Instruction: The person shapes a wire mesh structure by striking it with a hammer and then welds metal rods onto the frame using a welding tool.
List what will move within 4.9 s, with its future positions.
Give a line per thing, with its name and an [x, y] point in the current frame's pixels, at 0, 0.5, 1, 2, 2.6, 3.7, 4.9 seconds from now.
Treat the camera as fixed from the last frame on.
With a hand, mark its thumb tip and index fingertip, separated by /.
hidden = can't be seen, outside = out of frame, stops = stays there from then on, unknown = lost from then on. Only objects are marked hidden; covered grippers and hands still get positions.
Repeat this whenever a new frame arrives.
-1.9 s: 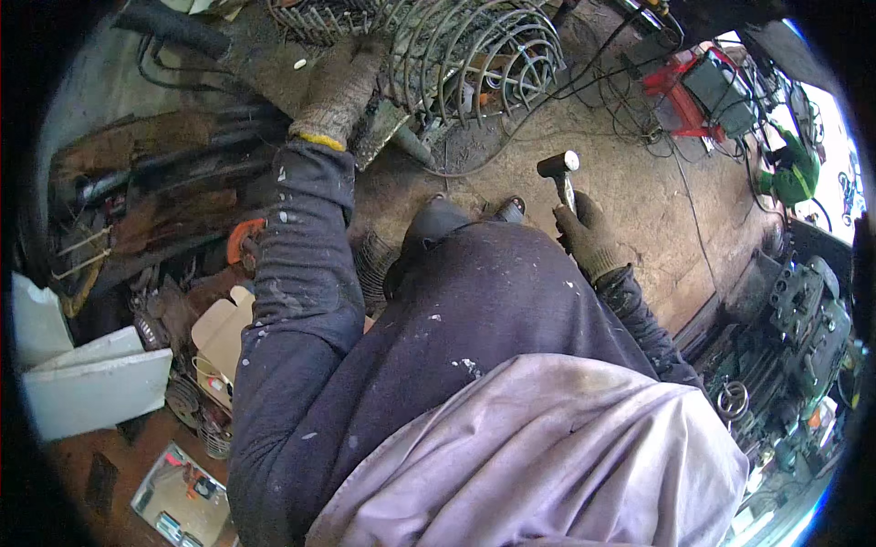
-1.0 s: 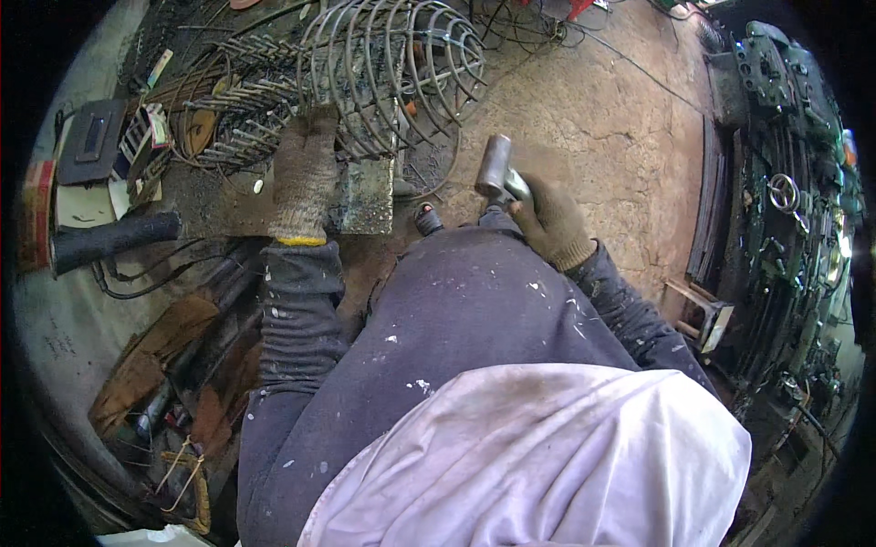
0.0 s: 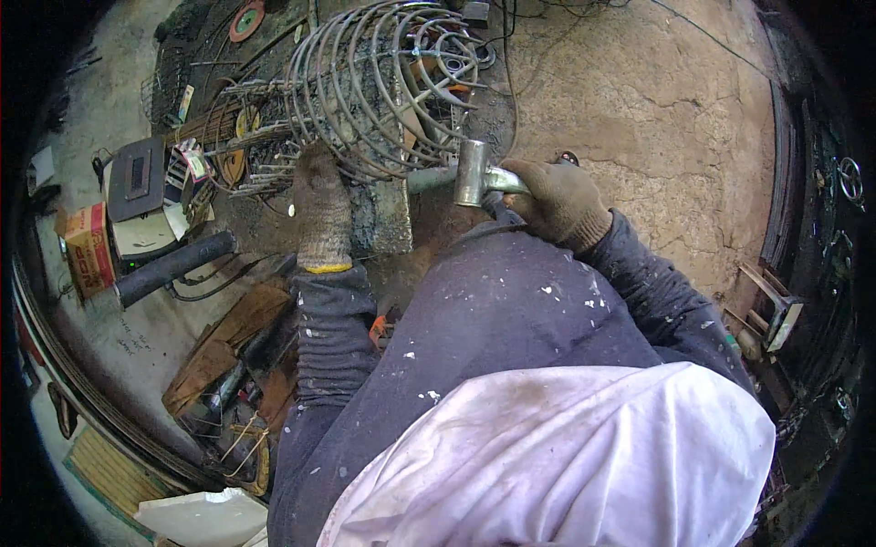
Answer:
steel hammer with pipe handle: [500, 179] [500, 180] [532, 155] [491, 184] [490, 203] [506, 181] [465, 220]
dome-shaped wire cage: [381, 90] [374, 94] [361, 110] [380, 99] [381, 99] [387, 100] [389, 95]
left hand: [320, 147]/[320, 144] [306, 157]/[313, 155] [308, 172]/[290, 170] [321, 144]/[322, 142] [327, 147]/[322, 138] [329, 145]/[324, 141] [337, 142]/[333, 139]
right hand: [508, 203]/[504, 167] [514, 206]/[504, 165] [542, 173]/[534, 145] [499, 207]/[492, 169] [497, 227]/[492, 188] [516, 205]/[518, 178] [478, 216]/[494, 188]

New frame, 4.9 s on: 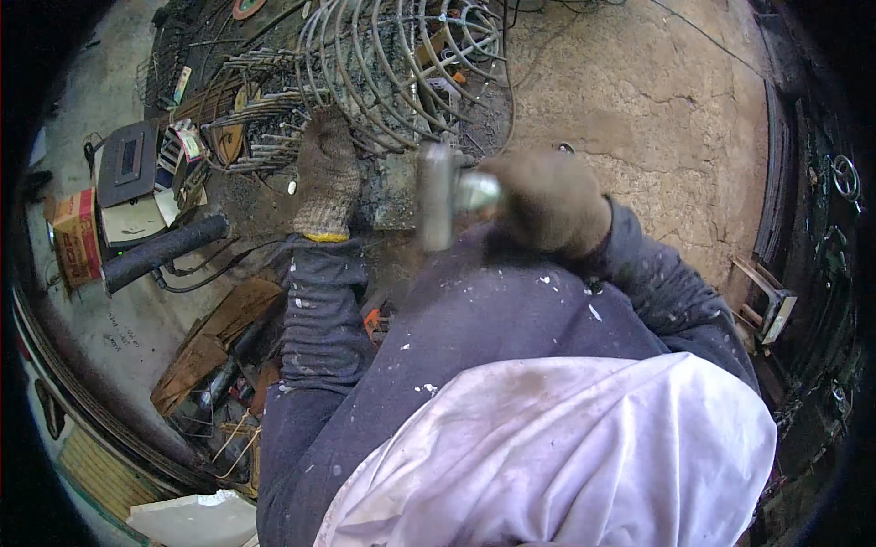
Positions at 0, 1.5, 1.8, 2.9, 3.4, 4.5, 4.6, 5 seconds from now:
steel hammer with pipe handle: [474, 193] [475, 191] [522, 167] [564, 112] [572, 107] [570, 113] [570, 113] [495, 168]
left hand: [340, 112]/[333, 114] [335, 113]/[327, 114] [335, 112]/[329, 113] [382, 128]/[345, 115] [373, 127]/[339, 113] [380, 126]/[347, 109] stops
right hand: [488, 189]/[503, 160] [485, 214]/[495, 176] [516, 195]/[521, 155] [563, 123]/[533, 132] [577, 113]/[540, 126] [570, 124]/[541, 132] [566, 126]/[540, 130] [509, 196]/[499, 151]

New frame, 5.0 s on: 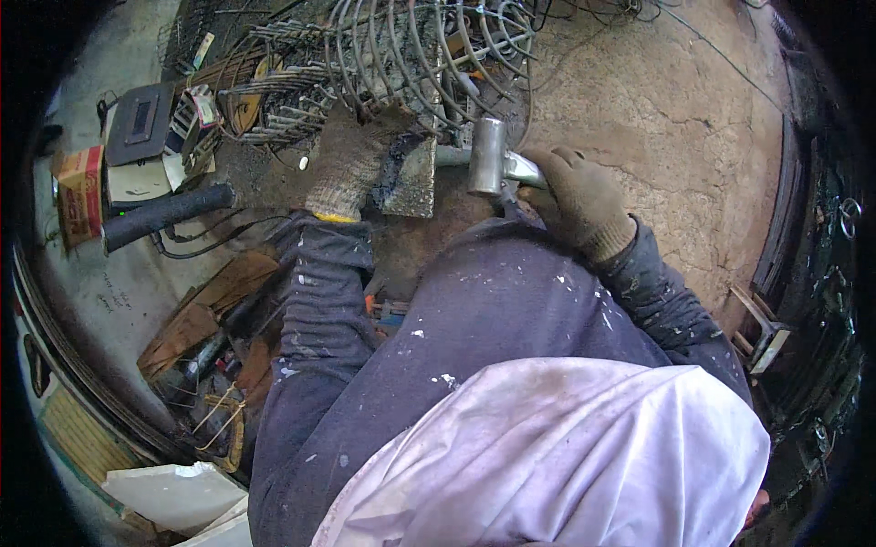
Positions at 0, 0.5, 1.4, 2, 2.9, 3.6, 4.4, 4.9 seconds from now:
steel hammer with pipe handle: [516, 165] [510, 172] [617, 186] [657, 238] [668, 130] [679, 127] [633, 76] outside
left hand: [408, 113]/[368, 94] [409, 112]/[377, 98] [362, 116]/[337, 108] [360, 153]/[344, 153] [409, 167]/[380, 178] [406, 139]/[373, 154] [399, 153]/[370, 167] [409, 152]/[390, 167]
right hand: [526, 195]/[523, 150] [519, 188]/[526, 158] [611, 201]/[618, 196] [653, 249]/[660, 256] [665, 146]/[669, 152] [676, 140]/[684, 152] [636, 94]/[643, 99] outside

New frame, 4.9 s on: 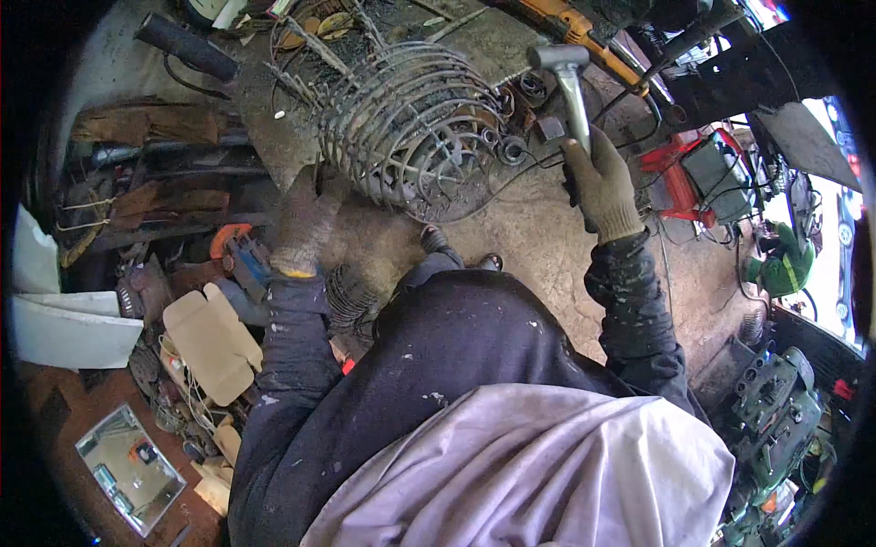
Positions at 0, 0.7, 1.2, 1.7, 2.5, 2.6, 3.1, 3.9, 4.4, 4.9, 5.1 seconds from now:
steel hammer with pipe handle: [574, 103] [479, 9] [494, 18] [512, 39] stops
thin metal rod: hidden hidden hidden hidden hidden hidden [254, 247] [264, 191] [245, 240] [274, 248] [283, 237]
left hand: [343, 177]/[328, 170] [334, 179]/[328, 175] [329, 246]/[325, 240] [417, 277]/[409, 270] [359, 288]/[356, 291] [344, 287]/[345, 291] [185, 270]/[204, 243] [191, 198]/[212, 176] [206, 192]/[225, 189] [269, 189]/[276, 185] [278, 186]/[283, 183]
right hand: [566, 144]/[571, 140] [492, 27]/[503, 11] [500, 35]/[516, 14] [573, 238]/[574, 234] [574, 226]/[578, 228] [574, 227]/[577, 229] [547, 250]/[552, 251] [539, 280]/[544, 284] [539, 276]/[541, 282] [533, 274]/[536, 278] [535, 281]/[537, 287]

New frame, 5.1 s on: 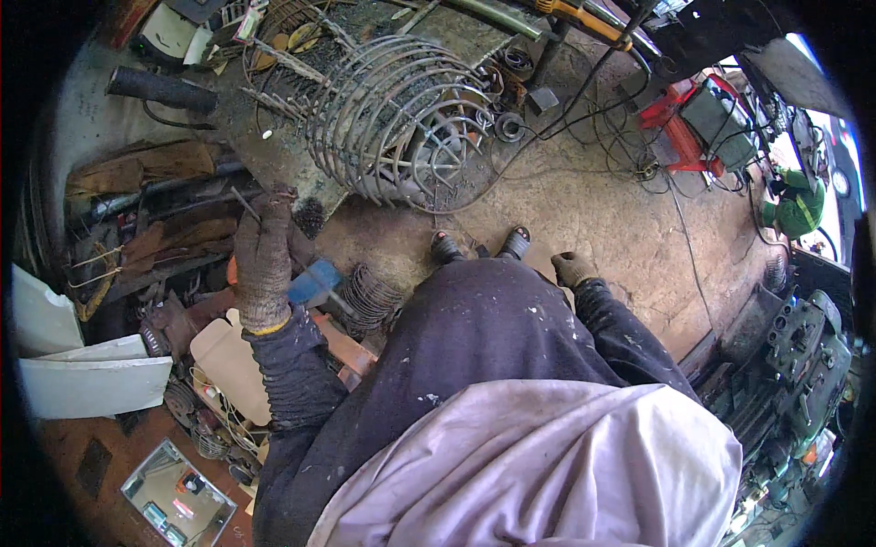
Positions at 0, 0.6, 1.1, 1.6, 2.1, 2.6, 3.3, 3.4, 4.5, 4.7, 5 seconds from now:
thin metal rod: [290, 253] [275, 229] [267, 207] [265, 233] [262, 235] [265, 228] [287, 146] [277, 142] [289, 97] [268, 115] [257, 149]
left hand: [276, 204]/[281, 201] [187, 230]/[202, 206] [198, 212]/[207, 195] [198, 213]/[204, 204] [227, 240]/[203, 223] [175, 252]/[183, 236] [216, 141]/[221, 124] [219, 130]/[213, 112] [240, 91]/[240, 70] [230, 113]/[237, 81] [213, 154]/[208, 126]
right hand: [552, 256]/[555, 262] [564, 231]/[566, 236] [557, 250]/[561, 253] [559, 231]/[560, 233] [557, 194]/[559, 200] [561, 201]/[564, 207] [540, 281]/[547, 283] [535, 279]/[540, 281] [545, 253]/[544, 258] stops

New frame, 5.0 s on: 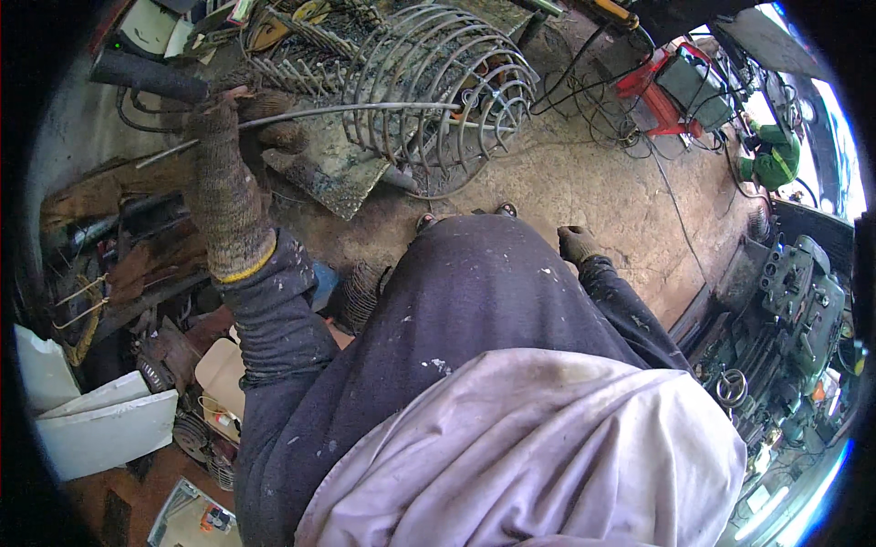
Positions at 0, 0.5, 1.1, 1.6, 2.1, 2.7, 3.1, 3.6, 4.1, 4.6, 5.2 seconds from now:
thin metal rod: [292, 116] [273, 139] [292, 166] [447, 207] [483, 172] [369, 128] [371, 109] [398, 118] [397, 115] [400, 111] [387, 129]
left hand: [234, 126]/[230, 90] [207, 166]/[197, 142] [198, 175]/[196, 143] [399, 263]/[422, 198] [396, 215]/[347, 175] [313, 159]/[327, 125] [303, 141]/[319, 114] [342, 158]/[354, 126] [346, 147]/[365, 117] [342, 150]/[362, 114] [332, 172]/[353, 128]
right hand: [555, 224]/[553, 233] [555, 225]/[554, 232] [547, 197]/[542, 200] [556, 148]/[502, 158] [542, 143]/[499, 148] [521, 183]/[494, 176] [525, 185]/[502, 179] [520, 176]/[500, 173] [516, 172]/[495, 170] [537, 155]/[519, 152] [518, 162]/[509, 163]

